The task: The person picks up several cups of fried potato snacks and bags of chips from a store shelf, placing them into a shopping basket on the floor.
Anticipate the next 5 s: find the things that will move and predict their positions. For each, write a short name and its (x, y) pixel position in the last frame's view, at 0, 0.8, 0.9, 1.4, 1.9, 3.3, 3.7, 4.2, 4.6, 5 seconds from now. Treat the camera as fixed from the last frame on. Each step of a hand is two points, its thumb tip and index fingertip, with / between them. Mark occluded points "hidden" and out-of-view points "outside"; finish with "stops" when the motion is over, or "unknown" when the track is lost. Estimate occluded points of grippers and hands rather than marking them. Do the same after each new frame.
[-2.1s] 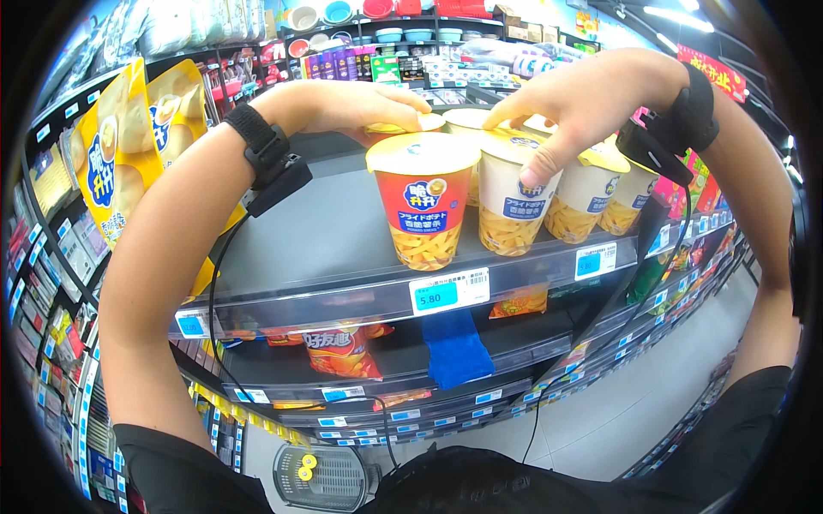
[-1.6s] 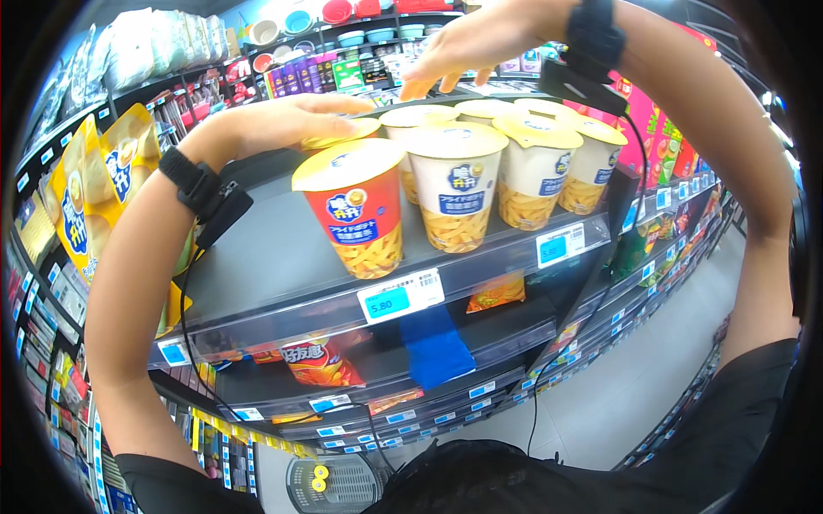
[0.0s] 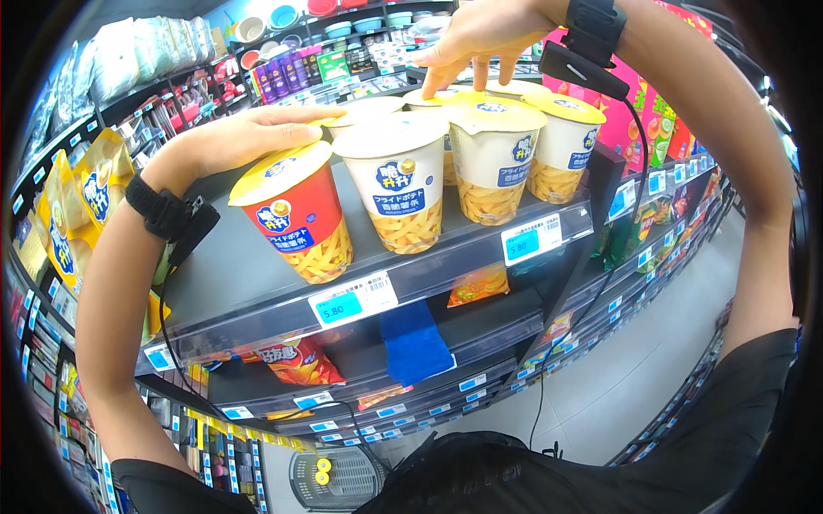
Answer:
left hand: (317, 134)/(336, 118) (318, 106)/(342, 101) (339, 101)/(366, 95) (358, 112)/(378, 108) (361, 89)/(387, 53) (343, 192)/(368, 135) (429, 184)/(404, 112) (413, 183)/(393, 109) (308, 187)/(310, 103) (309, 159)/(312, 122)
right hand: (411, 61)/(425, 86) (468, 47)/(470, 77) (465, 44)/(465, 76) unknown

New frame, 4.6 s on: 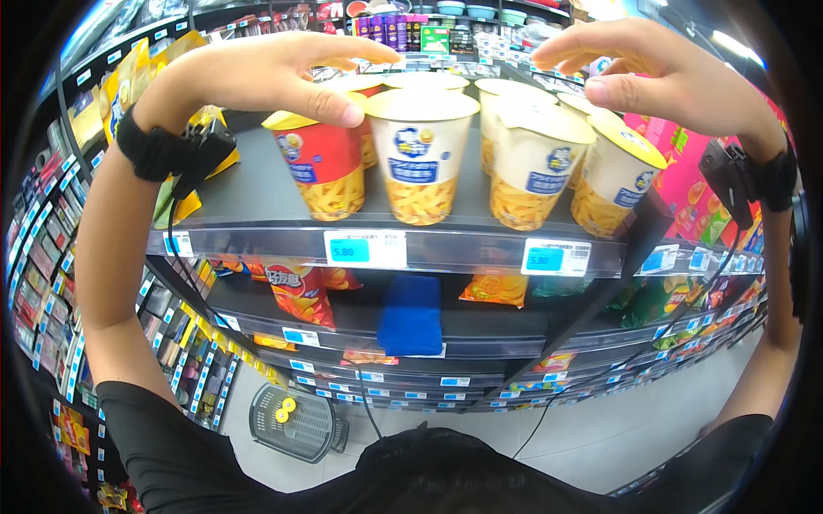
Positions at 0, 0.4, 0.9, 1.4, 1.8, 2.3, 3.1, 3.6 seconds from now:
left hand: (357, 130)/(388, 60) (370, 108)/(388, 78) (357, 108)/(382, 77) (304, 81)/(353, 54) (161, 153)/(207, 114) (271, 361)/(275, 357) (268, 443)/(267, 437) (235, 478)/(235, 475)
right hand: (585, 96)/(551, 65) (423, 80)/(440, 59) (368, 62)/(430, 38) outside (320, 113)/(346, 78) (421, 399)/(420, 392) (411, 426)/(407, 422) (310, 438)/(307, 435)

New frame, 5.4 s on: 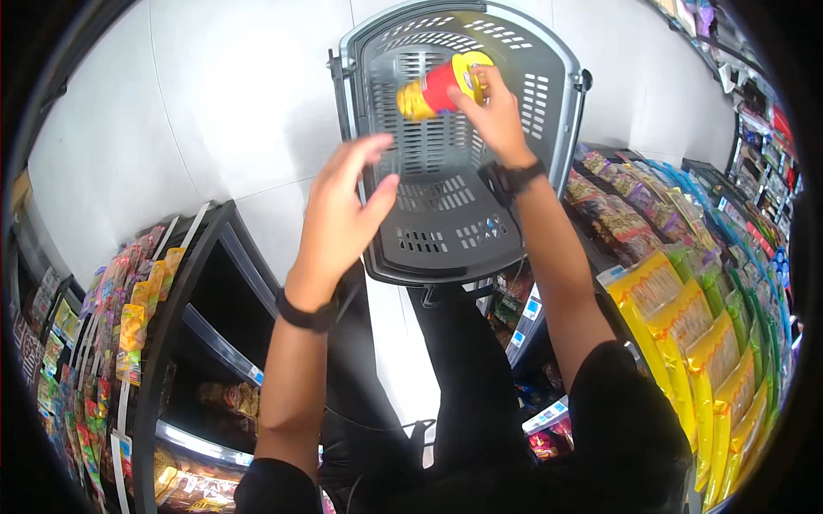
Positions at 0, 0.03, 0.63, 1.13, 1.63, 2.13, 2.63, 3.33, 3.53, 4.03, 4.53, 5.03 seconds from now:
red fries cup with yellow lid: (440, 90) (441, 99) (404, 176) (379, 218) (349, 227) (436, 478) hidden hidden hidden hidden hidden hidden
red fries cup with yellow lid: (478, 63) (478, 63) (474, 70) (467, 65) (451, 111) (561, 388) outside hidden hidden hidden hidden hidden
left hand: (395, 181)/(389, 143) (402, 175)/(391, 130) (422, 202)/(397, 145) (398, 252)/(369, 190) (360, 266)/(348, 210) outside/(454, 434) unknown
right hand: (451, 89)/(472, 76) (459, 94)/(477, 84) (468, 84)/(491, 72) (451, 83)/(478, 52) (461, 115)/(479, 102) (571, 452)/(640, 394) outside unknown

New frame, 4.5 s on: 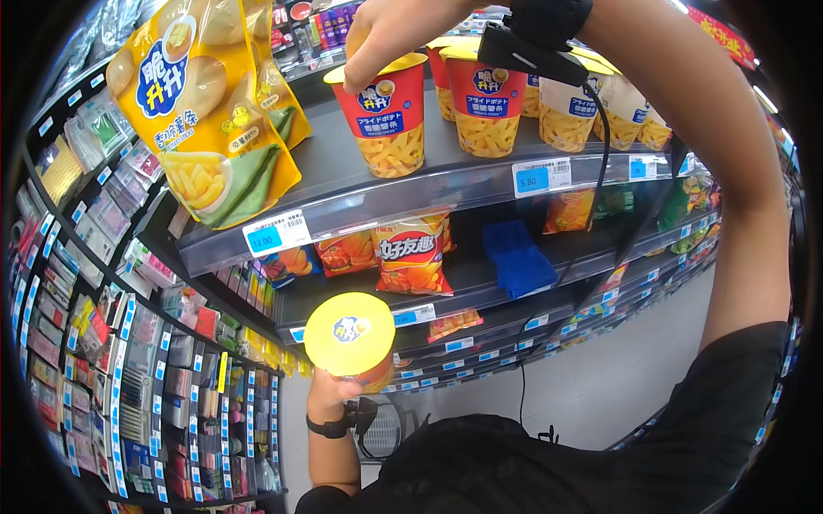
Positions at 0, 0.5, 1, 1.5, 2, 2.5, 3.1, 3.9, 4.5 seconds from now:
red fries cup with yellow lid: (352, 343) (354, 334) (354, 282) (417, 7) (382, 8) (372, 46) (378, 54) stops
left hand: (358, 388)/(360, 322) (362, 391)/(355, 308) (346, 325)/(361, 234) (305, 135)/(292, 56) (399, 149)/(334, 90) (413, 169)/(366, 114) (414, 173)/(357, 110) (411, 171)/(360, 111) (420, 153)/(376, 115)

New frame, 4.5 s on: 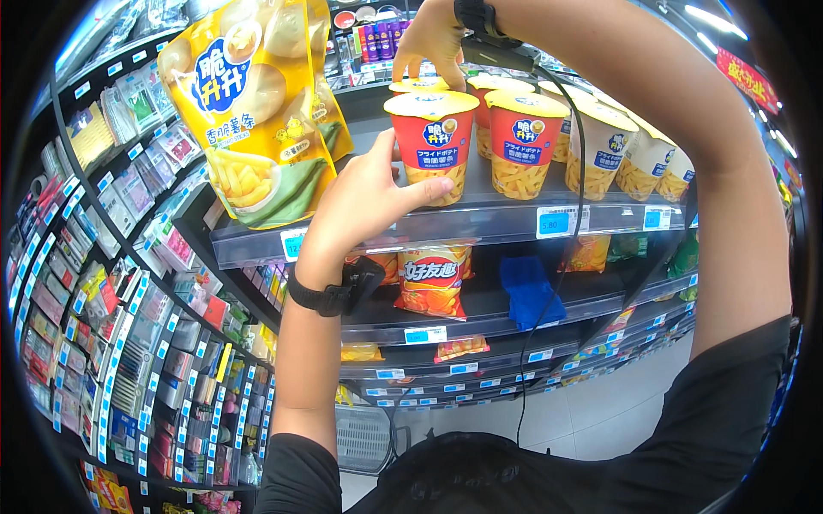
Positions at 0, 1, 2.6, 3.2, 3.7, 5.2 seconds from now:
red fries cup with yellow lid: (419, 86) (455, 82) hidden hidden hidden hidden
blue chip bag: (306, 268) (306, 268) (306, 268) (313, 254) (306, 257) (302, 404)
left hand: (450, 187)/(413, 145) (343, 189)/(330, 145) (300, 414)/(299, 408) (275, 421)/(273, 415) (281, 424)/(279, 417) (301, 444)/(285, 411)
right hand: (463, 91)/(409, 105) (622, 38)/(596, 19) (352, 320)/(342, 301) (296, 244)/(296, 206) (302, 261)/(287, 223) (270, 377)/(255, 336)

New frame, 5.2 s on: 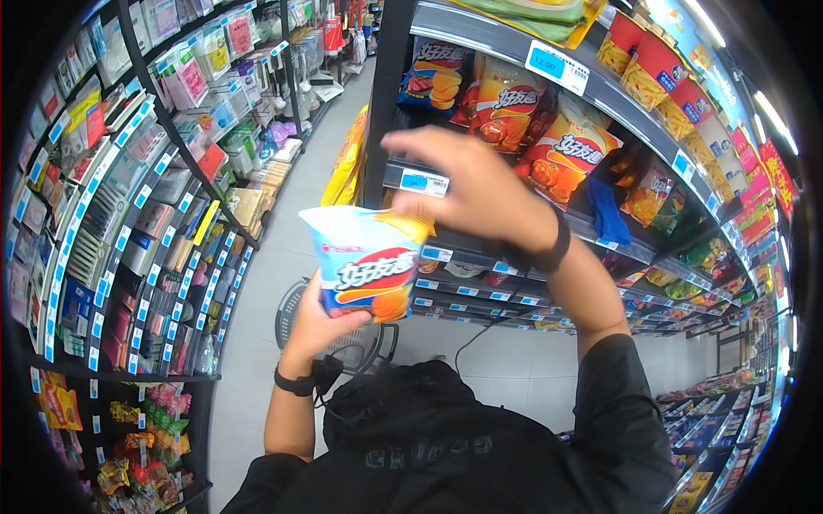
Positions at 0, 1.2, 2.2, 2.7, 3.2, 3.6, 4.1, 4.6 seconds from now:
blue chip bag: (366, 263) (312, 266) (262, 287) (273, 352) (296, 359) (301, 351) (330, 341) (347, 337)
orange-red chip bag: (567, 152) (565, 153) (490, 261) (365, 326) (365, 339) (383, 342) (389, 329) (378, 329)
left hand: (366, 316)/(345, 270) (316, 315)/(299, 281) (282, 318)/(261, 304) (295, 363)/(277, 366) (314, 368)/(301, 373) (318, 360)/(305, 362) (342, 354)/(327, 353) (351, 353)/(336, 345)
right hand: (401, 201)/(395, 140) (583, 148)/(596, 114) (532, 269)/(544, 231) (373, 329)/(377, 320) (369, 345)/(372, 336) (385, 346)/(391, 337) (392, 333)/(400, 324) (363, 326)/(355, 316)

